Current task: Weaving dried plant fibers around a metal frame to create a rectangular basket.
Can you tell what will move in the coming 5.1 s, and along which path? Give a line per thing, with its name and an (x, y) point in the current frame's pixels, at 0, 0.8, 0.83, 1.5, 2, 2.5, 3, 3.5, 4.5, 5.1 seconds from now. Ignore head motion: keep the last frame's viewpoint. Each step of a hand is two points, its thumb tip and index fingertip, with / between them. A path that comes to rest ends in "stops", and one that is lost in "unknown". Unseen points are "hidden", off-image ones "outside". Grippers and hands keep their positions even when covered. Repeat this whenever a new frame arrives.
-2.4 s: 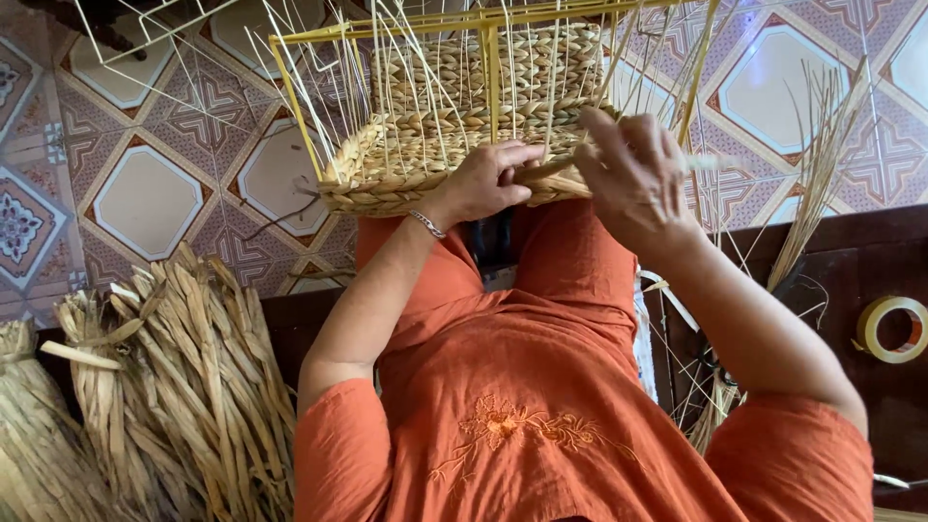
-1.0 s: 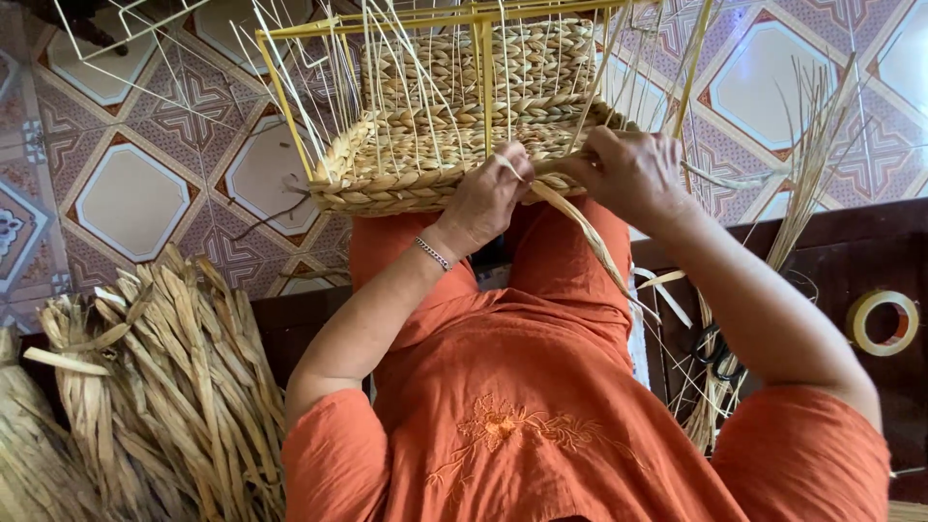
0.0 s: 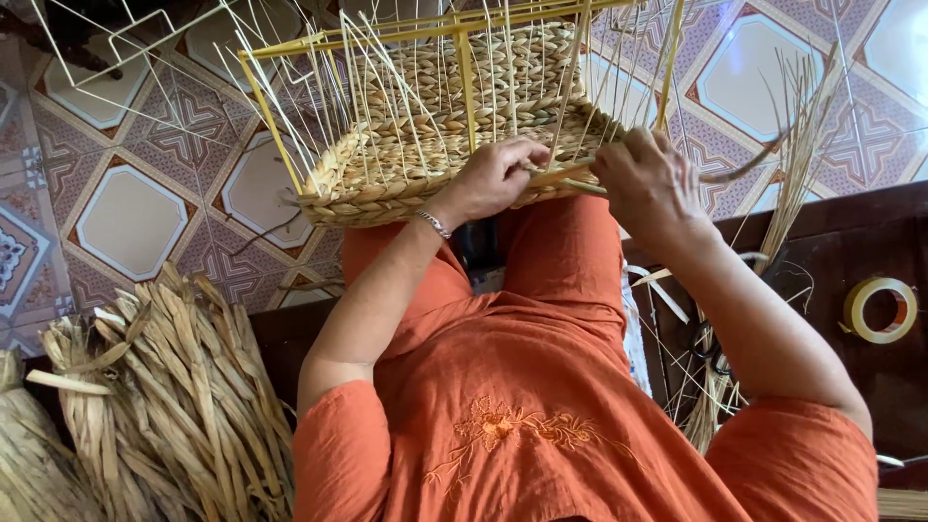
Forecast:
woven basket with yellow metal frame: (464, 123) (467, 119) (467, 121) (465, 118) (444, 125) (432, 130) (451, 132) (431, 131) (441, 115) (437, 116)
long tan dried fiber strand: hidden hidden hidden hidden hidden hidden hidden (270, 261) (496, 143) (644, 192)
greenish dried fiber strand: (609, 196) (608, 232) (608, 233) (608, 230) (565, 238) (565, 238) (565, 238) (565, 238) (565, 238) (571, 251)
short brown-tipped fiber strand: (682, 177) (677, 176) (672, 172) (618, 173) (604, 165) (578, 160) (595, 167) (569, 173) (583, 170) hidden
left hand: (531, 169)/(543, 162) (544, 184)/(537, 172) (538, 181)/(536, 173) (532, 145)/(523, 107) (275, 197)/(297, 198) (253, 200)/(271, 189) (247, 350)/(224, 351) (279, 328)/(282, 324) (510, 180)/(506, 161) (500, 196)/(498, 172)
right hand: (597, 165)/(604, 165) (566, 162)/(582, 168) (562, 162)/(580, 166) (626, 174)/(652, 172) (616, 173)/(632, 178) (591, 167)/(612, 174) (615, 169)/(633, 170) (618, 165)/(635, 164) (800, 126)/(800, 120) (525, 183)/(537, 173)

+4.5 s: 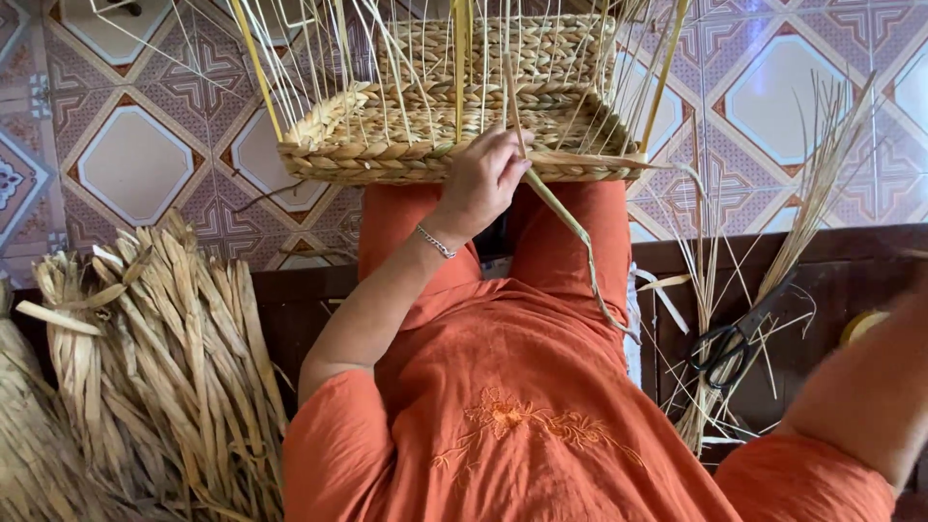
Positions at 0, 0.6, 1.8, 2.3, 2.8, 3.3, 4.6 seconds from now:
long tan dried fiber strand: (516, 123) (662, 188) hidden (605, 217) (597, 212) (615, 194) (647, 150)
greenish dried fiber strand: (583, 236) (580, 241) (698, 199) (635, 157) (685, 156) hidden (657, 223)
left hand: (527, 163)/(525, 142) (515, 178)/(515, 153) (530, 173)/(552, 140) (554, 153)/(548, 149) (532, 159)/(530, 161) (543, 134)/(560, 93) (586, 159)/(565, 165)
right hand: (828, 136)/(829, 130) (541, 167)/(554, 159) (599, 149)/(596, 149) (616, 144)/(626, 151) (573, 152)/(611, 149) (596, 186)/(621, 169) (637, 150)/(649, 164)

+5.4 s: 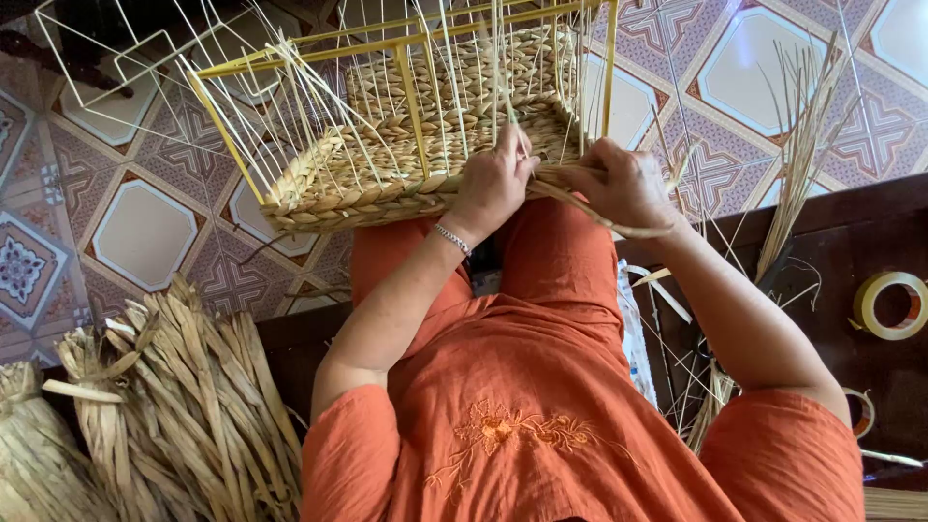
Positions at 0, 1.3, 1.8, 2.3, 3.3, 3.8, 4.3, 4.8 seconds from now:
long tan dried fiber strand: hidden (613, 198) (613, 198) (613, 197) (735, 110) (646, 146) (626, 153) hidden
greenish dried fiber strand: (609, 222) (658, 150) (686, 146) (668, 169) (636, 210) (641, 204) (615, 192) (674, 146)
left hand: (536, 158)/(523, 148) (559, 182)/(539, 180) (546, 170)/(544, 169) (552, 143)/(545, 122) (569, 180)/(568, 168) (568, 166)/(560, 144) (560, 143)/(548, 102) (576, 162)/(580, 148)
right hand: (558, 179)/(587, 174) (594, 148)/(600, 151) (572, 158)/(596, 148) (591, 175)/(603, 172) (616, 121)/(627, 129) (580, 155)/(607, 142) (601, 189)/(621, 164) (613, 151)/(620, 154)

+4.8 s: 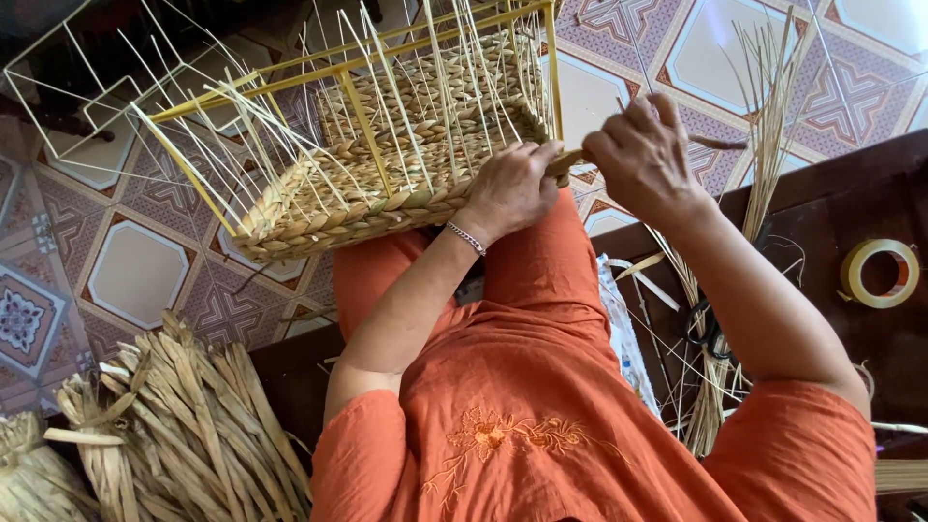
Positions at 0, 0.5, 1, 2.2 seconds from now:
greenish dried fiber strand: (645, 142) (549, 87) (579, 145) (616, 140)
left hand: (552, 166)/(555, 152) (543, 145)/(533, 128) (553, 136)/(549, 149) (240, 234)/(203, 236)
right hand: (586, 152)/(593, 155) (570, 152)/(566, 140) (583, 123)/(570, 130) (583, 142)/(582, 146)

